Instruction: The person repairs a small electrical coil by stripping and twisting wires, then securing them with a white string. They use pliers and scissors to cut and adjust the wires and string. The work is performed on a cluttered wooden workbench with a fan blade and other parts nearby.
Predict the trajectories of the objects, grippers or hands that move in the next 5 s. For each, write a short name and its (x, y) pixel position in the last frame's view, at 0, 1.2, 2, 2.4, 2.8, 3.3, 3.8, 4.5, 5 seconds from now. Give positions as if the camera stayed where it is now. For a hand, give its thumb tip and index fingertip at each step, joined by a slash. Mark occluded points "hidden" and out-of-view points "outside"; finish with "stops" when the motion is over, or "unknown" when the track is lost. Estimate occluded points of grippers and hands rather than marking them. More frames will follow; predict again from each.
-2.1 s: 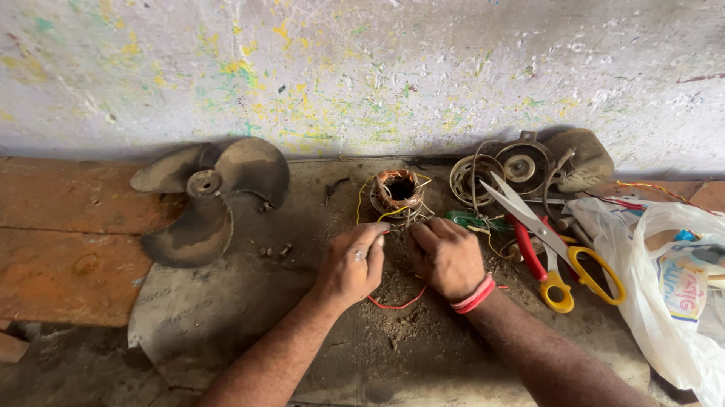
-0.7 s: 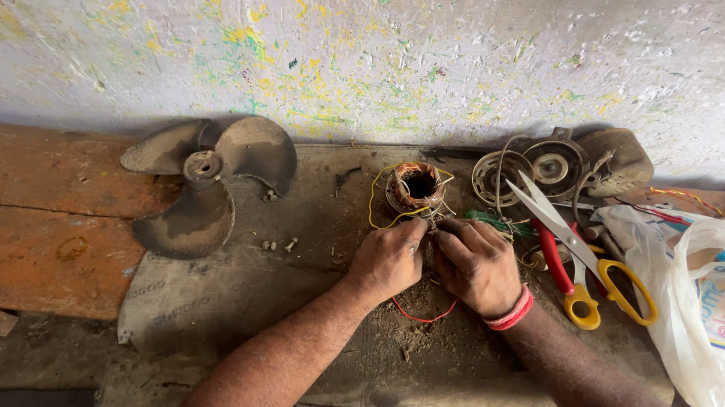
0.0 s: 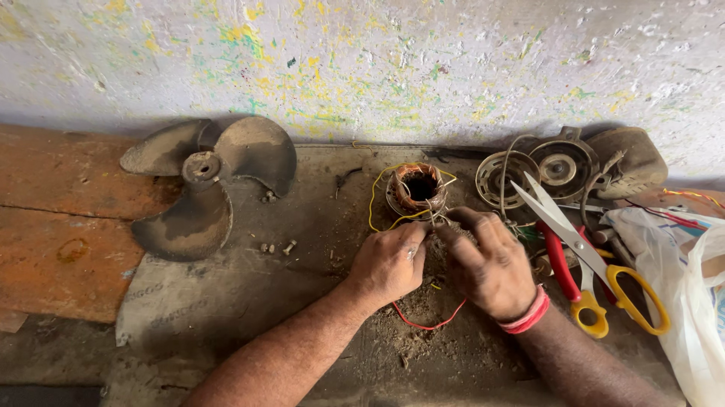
small scraping blade: (444, 223) hidden (446, 219) (446, 240) (446, 242) (446, 244) (451, 243) (459, 242) (451, 246)
right hand: (463, 244)/(444, 219) (440, 233)/(445, 228) (454, 226)/(454, 214) (441, 247)/(442, 239) (446, 226)/(449, 220) (442, 252)/(441, 243) (445, 225)/(454, 223) (443, 232)/(449, 230) (440, 245)/(444, 241)

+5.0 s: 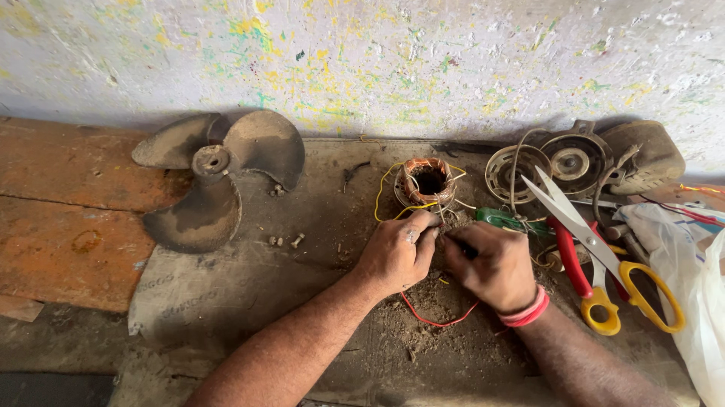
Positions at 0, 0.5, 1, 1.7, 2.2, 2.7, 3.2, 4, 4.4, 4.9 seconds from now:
small scraping blade: (460, 243) hidden hidden (455, 230) (456, 230) (457, 229) hidden hidden (463, 226) (467, 225)
right hand: (449, 242)/(453, 237) (467, 216)/(473, 208) (452, 227)/(458, 222) (448, 236)/(452, 213) (452, 224)/(449, 229) (454, 239)/(461, 220) (470, 216)/(467, 219) (458, 218)/(454, 231) (462, 234)/(465, 218) (476, 215)/(475, 220)

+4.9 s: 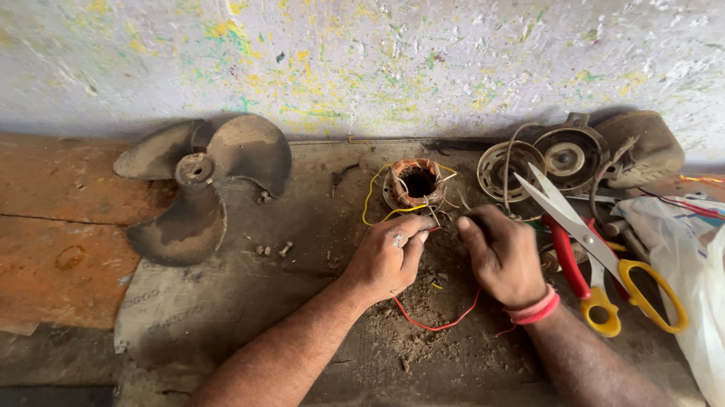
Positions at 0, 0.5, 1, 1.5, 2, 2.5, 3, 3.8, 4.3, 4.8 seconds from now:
right hand: (464, 218)/(464, 222) (454, 239)/(457, 226) (465, 235)/(462, 221) (447, 221)/(445, 232) (452, 237)/(457, 222) (455, 223)/(453, 240) (445, 233)/(455, 232) (450, 231)/(456, 228) (458, 239)/(459, 220) (457, 217)/(449, 231)

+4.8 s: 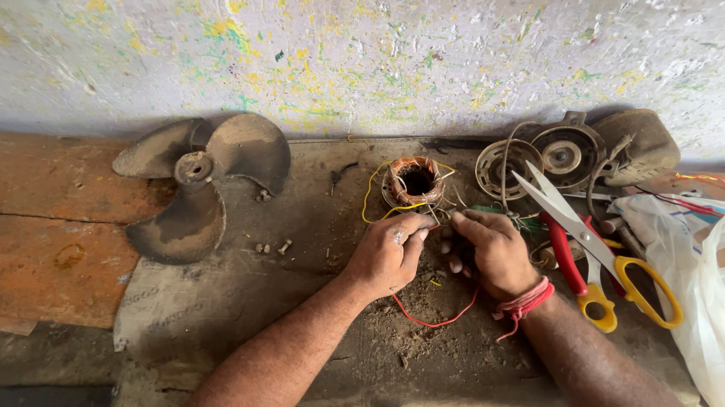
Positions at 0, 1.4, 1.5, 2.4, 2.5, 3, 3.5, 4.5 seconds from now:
red wire: (433, 326) (434, 325) (433, 325) (435, 326) (434, 326) (437, 326) (440, 326) (408, 347)
left hand: (421, 231)/(432, 224) (420, 234)/(433, 227) (420, 233)/(433, 226) (421, 235)/(436, 223) (420, 235)/(435, 222) (429, 234)/(430, 226) (419, 235)/(421, 227) (454, 275)/(449, 253)
right hand: (455, 217)/(447, 231) (447, 235)/(447, 225) (447, 232)/(448, 224) (444, 223)/(457, 220) (444, 224)/(458, 220) (485, 214)/(491, 206) (506, 252)/(492, 233) (450, 319)/(437, 299)

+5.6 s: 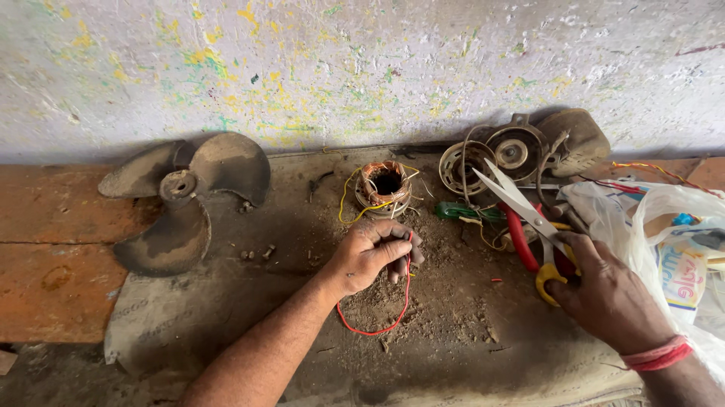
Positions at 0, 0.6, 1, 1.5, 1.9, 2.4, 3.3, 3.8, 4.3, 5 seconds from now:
yellow-handled scissors: (542, 225) (480, 258) (471, 258) (463, 258) (461, 260) (462, 255) (460, 254) (461, 255) (460, 255) (552, 204)
right hand: (551, 283)/(566, 234) (523, 319)/(504, 254) (518, 319)/(487, 253) (512, 317)/(481, 253) (507, 320)/(477, 258) (501, 310)/(486, 249) (502, 311)/(485, 249) (499, 309)/(486, 250) (501, 309)/(484, 251) (549, 251)/(566, 218)

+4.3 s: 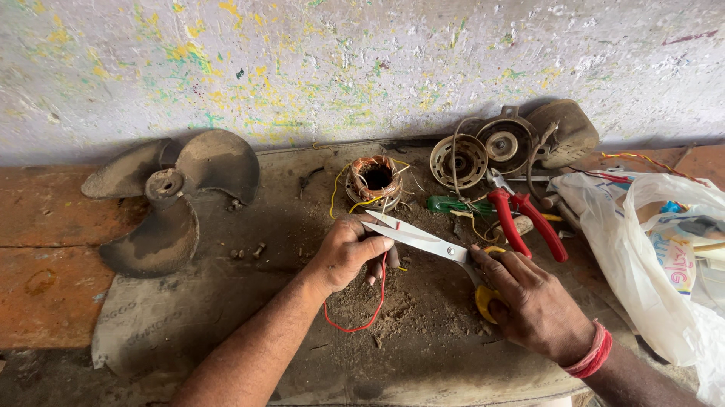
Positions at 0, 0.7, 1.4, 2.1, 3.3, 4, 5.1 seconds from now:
red wire: (362, 328) (362, 324) (365, 323) (364, 324) (351, 312) (350, 306) (345, 309)
yellow-handled scissors: (452, 251) (543, 197) (534, 202) stops
left hand: (388, 241)/(398, 239) (393, 238)/(399, 236) (395, 245)/(401, 245) (395, 248)/(401, 246) (389, 229)/(393, 223) (390, 229)/(383, 225) (390, 232)/(381, 230)
right hand: (493, 305)/(475, 247) (540, 245)/(557, 212) (450, 201)/(436, 192) (402, 179)/(395, 190) (396, 189)/(403, 218) (411, 231)/(416, 230) (409, 236)/(405, 226)

